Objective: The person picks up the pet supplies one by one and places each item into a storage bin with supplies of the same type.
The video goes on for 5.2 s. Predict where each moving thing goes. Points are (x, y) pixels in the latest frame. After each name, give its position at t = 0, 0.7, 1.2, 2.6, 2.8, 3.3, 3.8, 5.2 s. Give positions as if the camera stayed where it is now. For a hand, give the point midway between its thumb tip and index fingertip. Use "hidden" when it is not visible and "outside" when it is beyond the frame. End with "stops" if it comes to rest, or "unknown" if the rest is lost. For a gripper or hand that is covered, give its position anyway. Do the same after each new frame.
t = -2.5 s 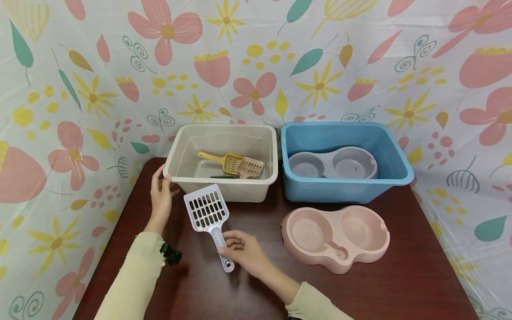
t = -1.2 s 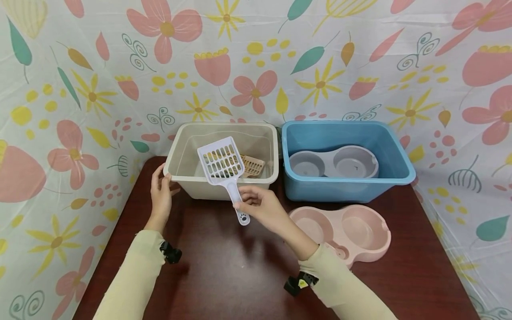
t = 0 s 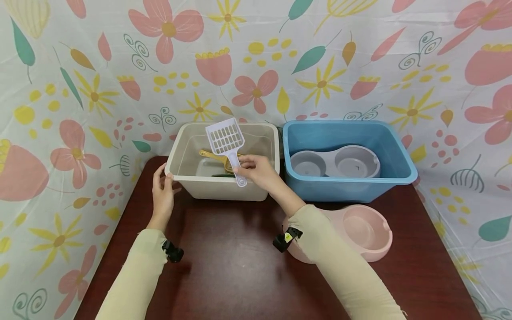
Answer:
pale lavender litter scoop: (229, 147) (237, 151) (242, 174) stops
right hand: (243, 165) (251, 159) (254, 155) (274, 170) (278, 174) (299, 181) (329, 181) (405, 184)

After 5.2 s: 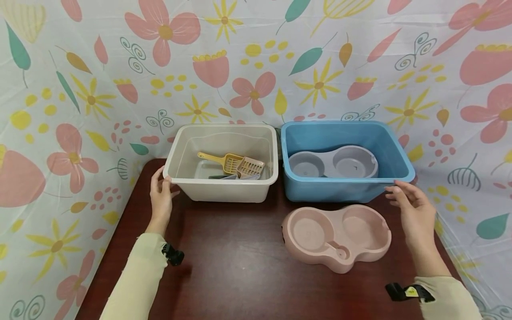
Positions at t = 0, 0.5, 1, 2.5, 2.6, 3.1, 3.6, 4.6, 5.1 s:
left hand: (175, 171) (174, 171) (174, 171) (174, 172) (174, 174) (184, 189) (219, 209) (280, 227) (295, 229)
right hand: (402, 184) (419, 183) (427, 181) (416, 172) stops

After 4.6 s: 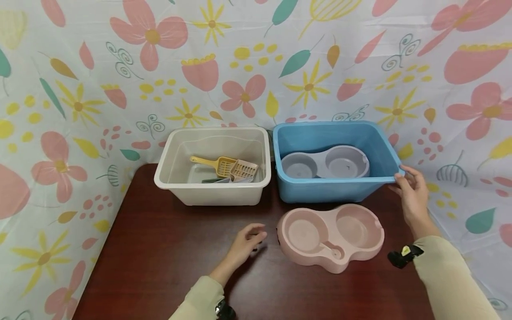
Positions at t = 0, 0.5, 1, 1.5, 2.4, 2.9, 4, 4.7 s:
pink double pet bowl: (330, 236) (330, 236) (331, 236) (331, 236) (319, 236) (311, 232) (287, 197) (285, 167)
left hand: (274, 229) (289, 230) (294, 225) (293, 222) (276, 221) (260, 216) (231, 181) (233, 153)

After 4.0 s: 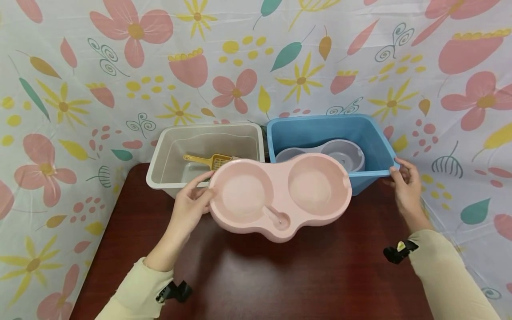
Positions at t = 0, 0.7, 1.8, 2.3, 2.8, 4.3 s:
pink double pet bowl: (280, 195) (278, 164) (288, 140) (300, 140) (318, 142) (324, 147)
left hand: (223, 180) (225, 151) (246, 124) (263, 125) (281, 127) (290, 140)

